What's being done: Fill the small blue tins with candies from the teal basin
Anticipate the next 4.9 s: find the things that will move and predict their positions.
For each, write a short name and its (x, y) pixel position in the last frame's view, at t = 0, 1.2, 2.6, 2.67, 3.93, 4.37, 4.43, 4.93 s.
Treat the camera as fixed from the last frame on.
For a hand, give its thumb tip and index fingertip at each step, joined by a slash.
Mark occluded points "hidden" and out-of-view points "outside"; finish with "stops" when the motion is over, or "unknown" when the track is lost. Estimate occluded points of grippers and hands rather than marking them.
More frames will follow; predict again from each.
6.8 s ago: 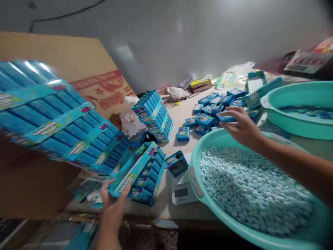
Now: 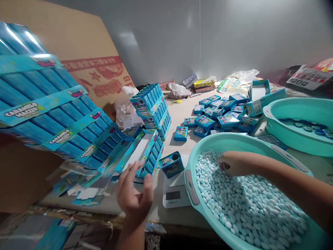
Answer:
blue cardboard display tray: (136, 153) (136, 153) (136, 153) (136, 153) (141, 149) (145, 151) stops
small blue candy tin: (171, 165) (148, 134) (144, 126) (144, 126) (123, 123) (134, 124) (137, 125) (145, 133)
left hand: (150, 173)/(138, 160) (153, 141)/(146, 126) (141, 126)/(142, 119) (141, 126)/(142, 120) (121, 122)/(118, 120) (136, 122)/(124, 122) (139, 124)/(128, 124) (150, 140)/(148, 122)
right hand: (229, 173)/(223, 174) (228, 190)/(212, 165) (228, 184)/(212, 166) stops

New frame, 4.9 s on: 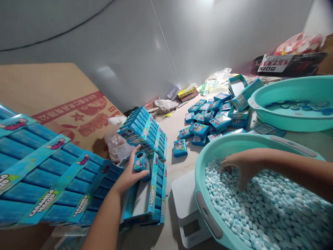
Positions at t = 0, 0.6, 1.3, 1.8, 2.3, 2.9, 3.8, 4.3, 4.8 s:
small blue candy tin: (180, 148) (180, 148) (180, 148) (180, 148) (180, 148) (180, 148) (182, 143) (190, 147) (207, 155)
left hand: (149, 169)/(142, 149) (149, 169)/(119, 147) (148, 174)/(144, 158) (147, 171)/(146, 161) (149, 167)/(147, 158) (134, 189)/(132, 185) (185, 143)/(180, 140) unknown
right hand: (245, 193)/(222, 174) (246, 193)/(223, 174) (248, 192)/(223, 175) (247, 192)/(223, 175) (246, 195)/(223, 176) (254, 200)/(232, 186) (239, 214)/(208, 176) (237, 182)/(222, 174) (222, 168)/(216, 167)

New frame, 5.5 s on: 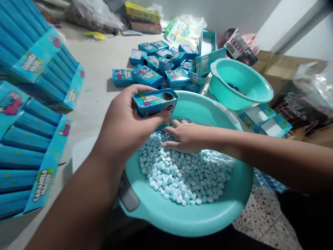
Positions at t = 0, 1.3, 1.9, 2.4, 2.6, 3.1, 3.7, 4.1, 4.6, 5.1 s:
small blue candy tin: (155, 106) (156, 106) (151, 104) (169, 122) (167, 122) (169, 126) (169, 125) (171, 124) (150, 106) (157, 108)
handful of pale blue candies: hidden (167, 146) (198, 113) (204, 101) (200, 94) (198, 102) (183, 116) hidden hidden hidden
left hand: (173, 113)/(159, 92) (173, 116)/(161, 93) (170, 113)/(154, 95) (176, 131)/(174, 118) (176, 132)/(173, 117) (178, 136)/(177, 121) (179, 135)/(177, 120) (180, 134)/(177, 119) (165, 113)/(154, 97) (166, 116)/(157, 100)
right hand: (163, 143)/(164, 130) (161, 127)/(145, 139) (198, 89)/(188, 99) (212, 72)/(190, 79) (208, 70)/(195, 76) (210, 71)/(204, 85) (209, 73)/(198, 88) (211, 64)/(199, 86) (172, 118)/(170, 124) (152, 138)/(148, 147)

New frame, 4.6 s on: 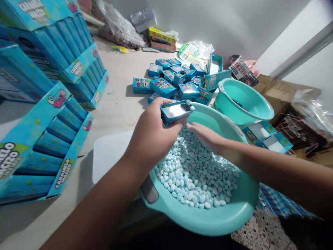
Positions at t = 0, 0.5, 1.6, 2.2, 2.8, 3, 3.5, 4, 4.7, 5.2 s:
small blue candy tin: (175, 112) (179, 115) (194, 138) (189, 137) (186, 132) (184, 130) (180, 125) (181, 131) (182, 127) (175, 117)
handful of pale blue candies: hidden (177, 164) (219, 120) (213, 123) hidden hidden hidden hidden hidden hidden
left hand: (185, 119)/(176, 105) (184, 122)/(178, 109) (197, 149)/(198, 135) (190, 146)/(190, 135) unknown
right hand: (184, 126)/(182, 130) (168, 141)/(162, 149) (231, 102)/(228, 107) (224, 98)/(216, 112) unknown

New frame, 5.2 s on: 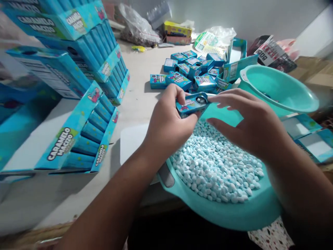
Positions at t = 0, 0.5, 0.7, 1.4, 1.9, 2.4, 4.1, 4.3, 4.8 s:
small blue candy tin: (193, 105) (132, 124) (133, 125) (129, 125) stops
small blue candy tin: (178, 81) (178, 81) (177, 77) (216, 101) (191, 101) (197, 100) (203, 111) (203, 100) (210, 114)
handful of pale blue candies: hidden hidden hidden hidden hidden hidden hidden (201, 136) (239, 89)
left hand: (194, 111)/(182, 105) (140, 121)/(129, 104) (143, 127)/(139, 108) (239, 103)/(203, 71) (212, 104)/(199, 93) (213, 114)/(202, 104) (210, 120)/(208, 110) (217, 113)/(206, 103) (217, 127)/(213, 109)
right hand: (211, 121)/(204, 102) (193, 84)/(195, 82) (176, 84)/(184, 68) (201, 137)/(226, 79) (185, 193)/(175, 160) (193, 137)/(193, 133) unknown

